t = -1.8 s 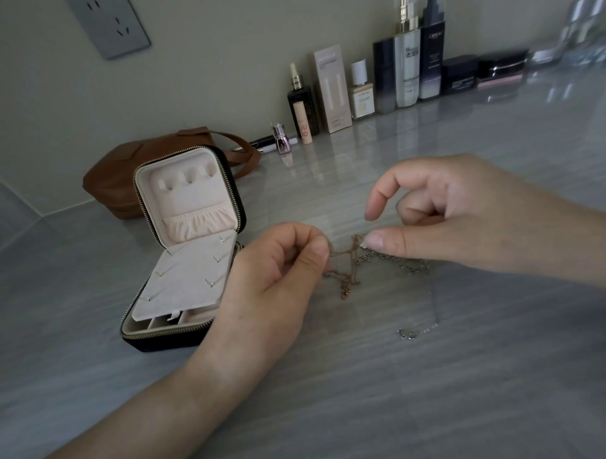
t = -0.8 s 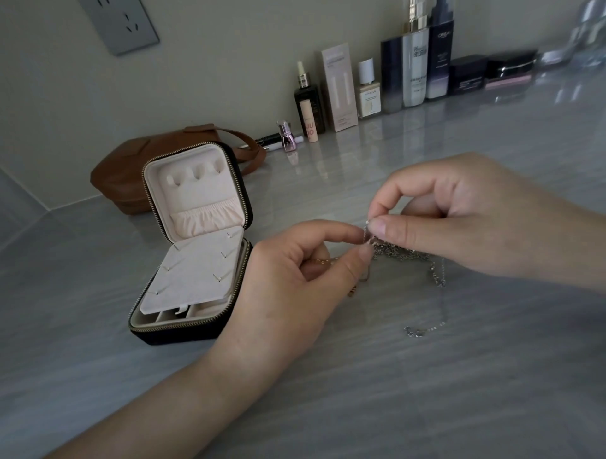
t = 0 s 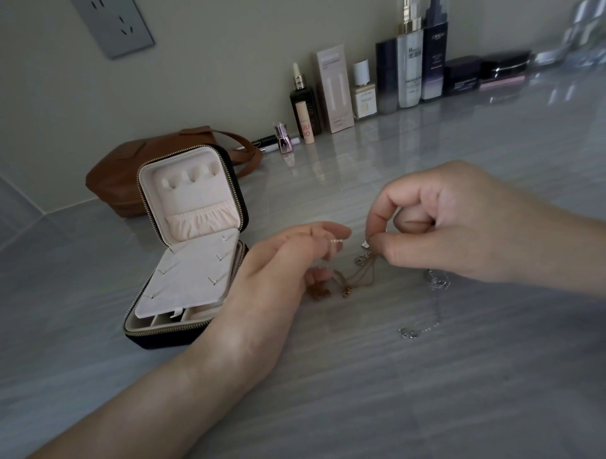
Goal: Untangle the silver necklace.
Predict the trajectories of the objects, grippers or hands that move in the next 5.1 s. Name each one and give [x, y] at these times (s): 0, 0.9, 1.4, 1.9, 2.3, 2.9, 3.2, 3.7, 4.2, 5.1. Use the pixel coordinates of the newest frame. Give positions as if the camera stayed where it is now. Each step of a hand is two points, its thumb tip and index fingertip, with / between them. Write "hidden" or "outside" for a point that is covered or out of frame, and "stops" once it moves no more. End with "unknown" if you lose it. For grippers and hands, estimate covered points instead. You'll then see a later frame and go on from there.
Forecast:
gold necklace with black pendant: [348, 280] [355, 278] [321, 284] [343, 281] [339, 278] [335, 268] [331, 259] [322, 257] [331, 255] [352, 269]
left hand: [326, 252]/[342, 269] [326, 239]/[340, 320] [371, 257]/[380, 269] [347, 249]/[364, 244] [339, 240]/[353, 240] [324, 226]/[341, 226] [294, 216]/[320, 232] [277, 212]/[284, 231] [303, 209]/[285, 249] [354, 244]/[356, 255]
right hand: [367, 246]/[370, 249] [360, 247]/[360, 245] [362, 254]/[354, 252] [367, 234]/[370, 242] [369, 233]/[368, 238] [366, 223]/[369, 238] [373, 217]/[368, 227] [382, 214]/[379, 231] [370, 210]/[359, 203] [366, 215]/[355, 208]

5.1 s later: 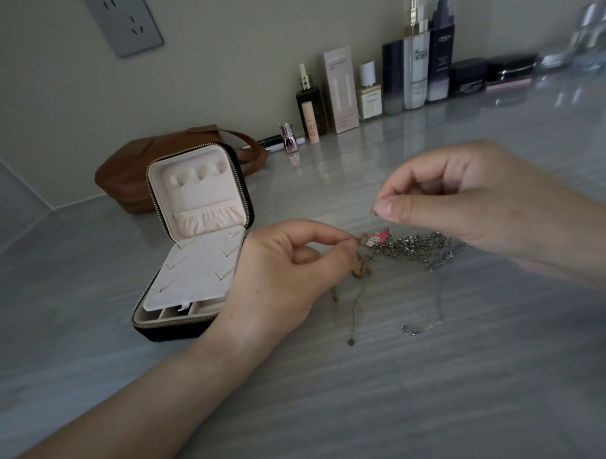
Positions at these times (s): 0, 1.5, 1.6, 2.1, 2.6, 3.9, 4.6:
thin silver necklace: [439, 301] [429, 321] [430, 322] stops
left hand: [359, 242]/[360, 252] [364, 242]/[374, 236] [362, 246]/[376, 239] [371, 241]/[373, 245] [375, 245]/[369, 244] [356, 231]/[362, 234] [340, 212]/[349, 230]
right hand: [371, 213]/[360, 206] [371, 239]/[366, 239] [368, 237]/[369, 242] [366, 241]/[370, 247] [377, 228]/[381, 235] [376, 204]/[382, 228] [369, 223]/[377, 232]

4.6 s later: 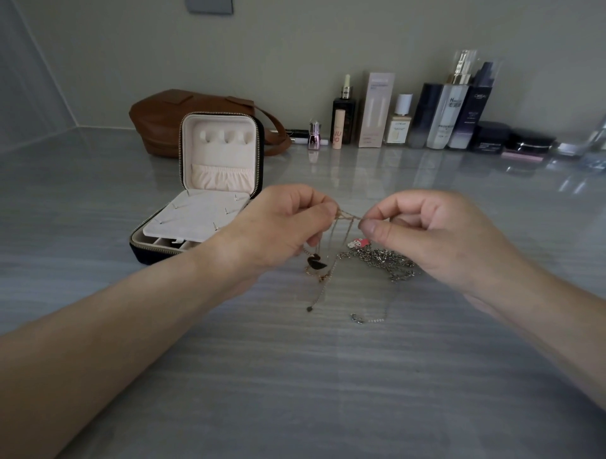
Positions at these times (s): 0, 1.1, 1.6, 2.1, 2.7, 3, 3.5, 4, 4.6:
gold necklace with black pendant: [325, 251] [319, 265] [315, 266] [316, 266] [316, 264] [316, 262] [315, 266] [316, 267] [322, 266]
left hand: [334, 207]/[336, 224] [343, 221]/[346, 227] [329, 233]/[334, 227] [339, 235]/[336, 233] [336, 241]/[335, 239] [338, 241]/[335, 238] [337, 240]/[334, 238] [340, 241]/[337, 238] [342, 249]/[337, 247]
right hand: [354, 222]/[358, 231] [362, 207]/[369, 214] [365, 207]/[372, 214] [368, 198]/[376, 207] [377, 190]/[384, 199] [379, 190]/[386, 201] [384, 226]/[347, 238] [342, 240]/[334, 219] [367, 220]/[352, 214]

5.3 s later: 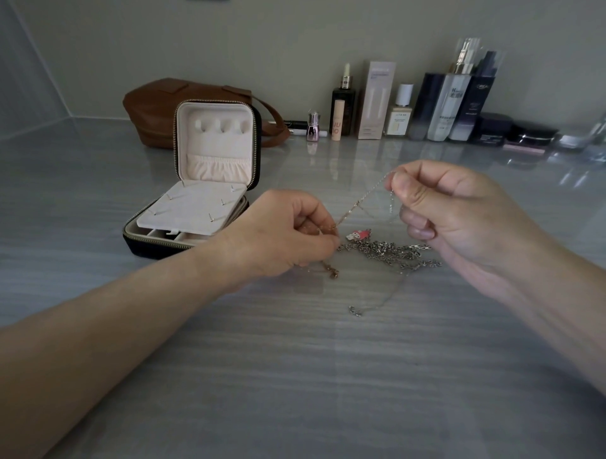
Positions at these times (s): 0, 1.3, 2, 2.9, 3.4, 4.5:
thin silver necklace: [379, 187] [381, 302] [383, 302] [382, 297] [385, 292] [364, 282]
gold necklace with black pendant: [327, 267] [308, 257] [321, 254] [296, 267] [296, 265] [278, 279]
left hand: [339, 245]/[336, 242] [339, 219]/[338, 227] [335, 191]/[341, 211] [322, 200]/[325, 217] [318, 195]/[324, 214] [339, 208]/[339, 229]
right hand: [389, 181]/[378, 191] [367, 212]/[354, 221] [375, 201]/[369, 221] [430, 175]/[425, 203] [410, 191]/[409, 231] [351, 220]/[353, 230]

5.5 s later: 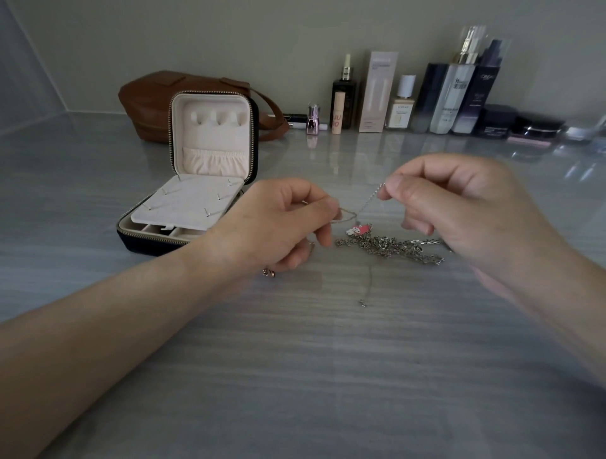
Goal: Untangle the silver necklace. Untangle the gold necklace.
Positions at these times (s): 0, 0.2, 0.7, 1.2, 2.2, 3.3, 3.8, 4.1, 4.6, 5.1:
thin silver necklace: [369, 201] [364, 199] [360, 203] [376, 190] [355, 284] [379, 271] [353, 217] [339, 192] [348, 161] [370, 172]
gold necklace with black pendant: [271, 272] [271, 272] [268, 272] [266, 277] hidden hidden [290, 251] stops
left hand: [333, 203]/[333, 222] [337, 201]/[339, 220] [340, 197]/[340, 214] [342, 212]/[336, 230] [338, 250]/[337, 253] [361, 277]/[351, 282] [358, 202]/[347, 229] [302, 144]/[300, 161] [258, 131]/[252, 138] [278, 154]/[277, 167]
right hand: [377, 179]/[375, 198] [370, 184]/[364, 197] [365, 194]/[350, 194] [385, 166]/[366, 155] [356, 277]/[348, 274] [390, 205]/[389, 219] [355, 288]/[349, 266] [374, 256]/[386, 255] [428, 202]/[430, 201] [456, 187]/[456, 189]

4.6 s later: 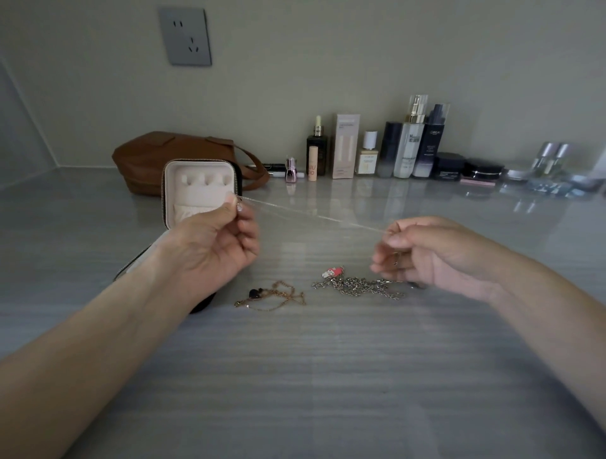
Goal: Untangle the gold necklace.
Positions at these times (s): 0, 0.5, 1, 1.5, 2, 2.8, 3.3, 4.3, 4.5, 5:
thin silver necklace: [317, 217] [339, 222] [351, 232] [352, 239] stops
left hand: [242, 193]/[236, 201] [259, 210]/[259, 222] [288, 212]/[274, 220] [279, 225]/[274, 226] [275, 212]/[280, 216] [265, 223]/[282, 229] [261, 226]/[276, 224] [271, 239]/[290, 234] [274, 229]/[285, 226] [282, 283]/[281, 280]
right hand: [385, 249]/[387, 248] [411, 231]/[412, 233] [417, 228]/[421, 232] [412, 230]/[419, 240] [421, 220]/[426, 237] [422, 223]/[423, 238] [423, 226]/[422, 233] [422, 238]/[406, 232] [423, 239]/[406, 234] [428, 237]/[415, 221]

